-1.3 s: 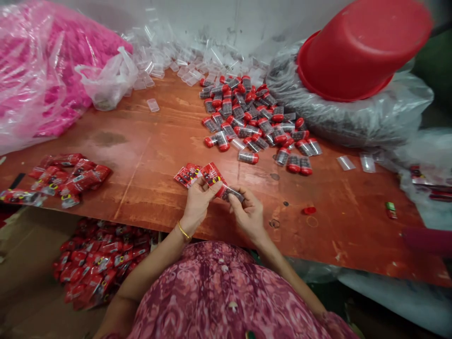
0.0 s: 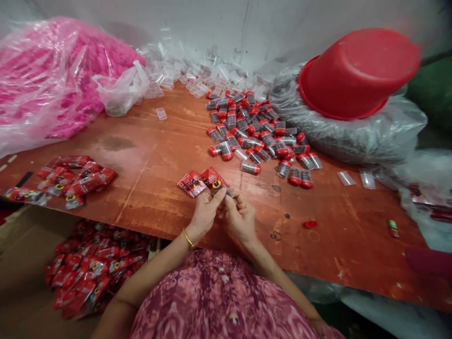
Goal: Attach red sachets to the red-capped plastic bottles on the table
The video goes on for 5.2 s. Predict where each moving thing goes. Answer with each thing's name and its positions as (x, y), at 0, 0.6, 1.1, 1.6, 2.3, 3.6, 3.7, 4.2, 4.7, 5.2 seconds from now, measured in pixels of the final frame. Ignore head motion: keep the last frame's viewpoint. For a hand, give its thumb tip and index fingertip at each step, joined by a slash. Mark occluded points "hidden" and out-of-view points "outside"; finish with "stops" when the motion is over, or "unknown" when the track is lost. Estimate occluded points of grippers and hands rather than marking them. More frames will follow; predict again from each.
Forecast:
red printed sachet: (214, 181) (141, 203) hidden hidden hidden hidden hidden hidden hidden hidden
red-capped clear bottle: (226, 191) (149, 212) hidden hidden hidden hidden hidden hidden hidden hidden
red printed sachet: hidden hidden hidden (211, 171) (217, 182) (222, 190) (221, 187) (218, 179) (222, 177) (222, 176)
red-capped clear bottle: (251, 168) (252, 168) (251, 180) (251, 180) (251, 180) (239, 205) (236, 203) (229, 195) stops
left hand: (226, 189)/(229, 196) (154, 212)/(160, 215) (157, 210)/(152, 197) (202, 192)/(200, 182) (221, 185)/(219, 184) (223, 186)/(220, 188) (226, 188)/(221, 188) (227, 186)/(224, 190) (227, 186)/(226, 187) (233, 186)/(229, 198)
right hand: (225, 196)/(224, 199) (223, 176)/(227, 166) (209, 181)/(212, 178) (215, 176)/(218, 180) (218, 184)/(213, 192) (241, 203)/(238, 209) (241, 202)/(237, 207) (231, 196)/(227, 200) (234, 198)/(231, 198) (236, 196)/(231, 199)

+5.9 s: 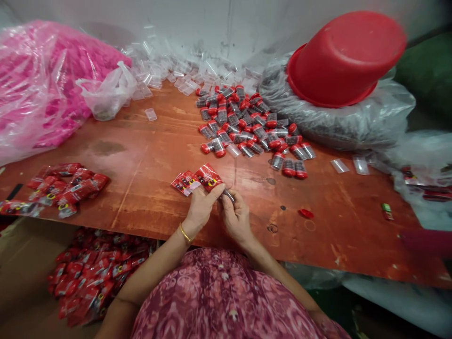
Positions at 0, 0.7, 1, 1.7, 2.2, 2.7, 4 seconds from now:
red printed sachet: (210, 178) (211, 181) (213, 181) (214, 187) (214, 187) (216, 186) (272, 196)
red-capped clear bottle: (225, 193) (225, 194) (226, 196) (228, 201) (225, 201) (231, 202) (283, 215)
left hand: (225, 185)/(225, 187) (228, 189)/(226, 191) (221, 182)/(225, 186) (214, 174)/(216, 183) (215, 174)/(216, 184) (228, 184)/(225, 187) (293, 209)/(281, 205)
right hand: (223, 198)/(220, 197) (224, 197)/(220, 194) (228, 201)/(224, 200) (228, 206)/(224, 203) (226, 208)/(223, 200) (231, 208)/(228, 202) (283, 219)/(267, 215)

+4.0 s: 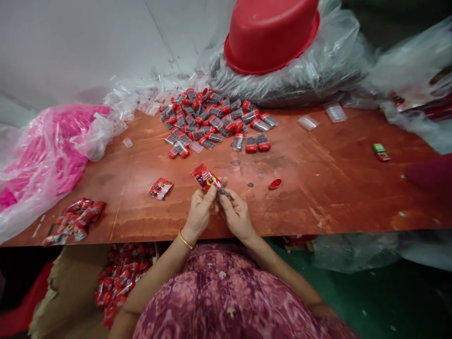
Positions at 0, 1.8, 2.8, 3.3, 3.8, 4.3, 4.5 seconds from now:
red printed sachet: hidden hidden hidden hidden (154, 181) (167, 172) (170, 175)
red-capped clear bottle: (239, 141) (202, 164) (180, 174) stops
red-capped clear bottle: (251, 144) (215, 157) (210, 165) stops
stack of flat red sachets: (160, 188) (160, 188) (161, 189) (162, 190) (151, 187) (160, 187) (157, 187)
left hand: (218, 185)/(223, 184) (102, 266)/(89, 261) (165, 199)/(163, 188) (165, 199)/(162, 188) (148, 180)/(156, 183) (161, 182)/(162, 185) (156, 179)/(148, 174)
right hand: (220, 197)/(214, 197) (204, 169)/(206, 157) (169, 184)/(171, 184) (169, 183)/(170, 182) (159, 184)/(163, 176) (167, 173)/(173, 181) (170, 172)/(179, 183)

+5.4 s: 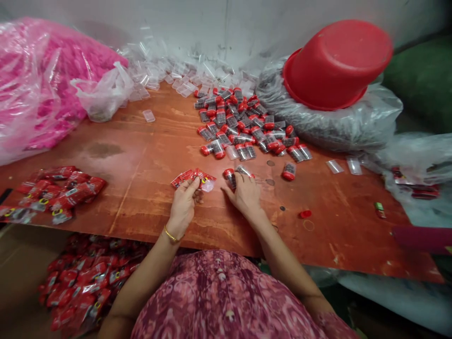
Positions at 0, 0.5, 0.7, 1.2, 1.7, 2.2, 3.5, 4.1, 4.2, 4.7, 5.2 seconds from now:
red printed sachet: (203, 180) (213, 184) (217, 186) (214, 195) (212, 190) (216, 194) (211, 188) (214, 178) (213, 178) (200, 182) (204, 185)
red-capped clear bottle: (231, 179) (235, 186) (234, 185) (234, 185) (237, 188) (239, 210) (228, 197) (226, 195) (225, 195) (226, 195) (224, 200)
left hand: (204, 177)/(198, 182) (214, 182)/(207, 187) (220, 186)/(215, 191) (217, 194)/(214, 195) (212, 183)/(209, 189) (216, 190)/(215, 191) (222, 191)/(215, 191) (220, 191)/(213, 188) (212, 185)/(213, 186) (205, 174)/(204, 184) (206, 174)/(206, 184)
right hand: (226, 184)/(233, 174) (237, 187)/(236, 183) (230, 187)/(225, 193) (224, 195)/(222, 208) (237, 192)/(240, 192) (245, 206)/(243, 208) (228, 199)/(227, 199) (229, 195)/(225, 196) (229, 195)/(225, 197) (232, 196)/(227, 195) (231, 212)/(223, 202)

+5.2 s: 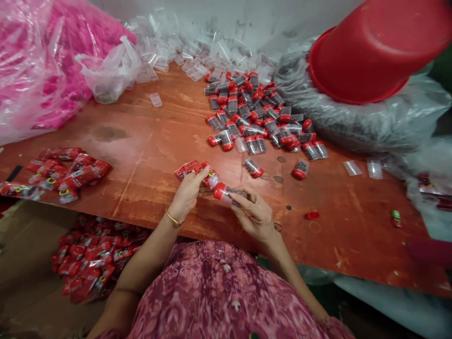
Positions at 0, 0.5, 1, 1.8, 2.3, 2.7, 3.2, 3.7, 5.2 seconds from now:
red printed sachet: (209, 176) (214, 181) (210, 177) (219, 180) (229, 192) (225, 179) (206, 186) hidden hidden
red-capped clear bottle: (229, 194) (229, 193) (224, 187) (221, 187) (228, 198) (228, 188) (211, 192) hidden hidden
red-capped clear bottle: (253, 168) (253, 168) (253, 168) (253, 168) (253, 168) (253, 168) (253, 168) (233, 178) hidden
left hand: (212, 166)/(211, 176) (219, 171)/(215, 179) (220, 174)/(214, 178) (233, 187)/(229, 189) (236, 202)/(235, 202) (233, 188)/(232, 200) (215, 192)/(219, 193) unknown
right hand: (235, 206)/(228, 196) (233, 205)/(224, 196) (226, 196)/(226, 184) (233, 189)/(237, 176) (244, 180)/(244, 185) (230, 195)/(226, 209) (211, 201)/(221, 209) (244, 182)/(231, 172) (209, 169)/(207, 169)

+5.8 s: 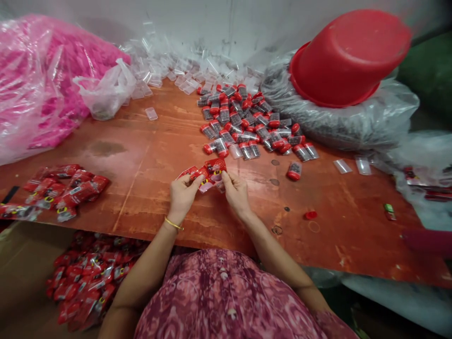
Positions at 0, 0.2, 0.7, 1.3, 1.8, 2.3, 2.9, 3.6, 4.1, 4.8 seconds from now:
red printed sachet: (216, 170) (222, 171) (211, 179) (206, 183) (213, 188) (213, 189) (211, 183) (207, 181) (204, 184) (218, 187)
red-capped clear bottle: hidden hidden (232, 181) (228, 180) (236, 208) (232, 204) (227, 192) (224, 193) stops
left hand: (204, 176)/(205, 179) (205, 172)/(201, 169) (213, 182)/(211, 186) (206, 181)/(202, 184) (212, 182)/(210, 187) (219, 188)/(215, 188) (223, 186)/(220, 188) (224, 182)/(218, 187) (222, 181)/(219, 183) (233, 197)/(229, 190)
right hand: (222, 173)/(219, 184) (226, 169)/(226, 182) (217, 181)/(219, 193) (224, 180)/(236, 184) (239, 203)/(235, 202) (229, 202)/(229, 201) (228, 192)/(225, 191) (228, 196)/(225, 196) (226, 198)/(223, 198) (229, 192)/(223, 192)

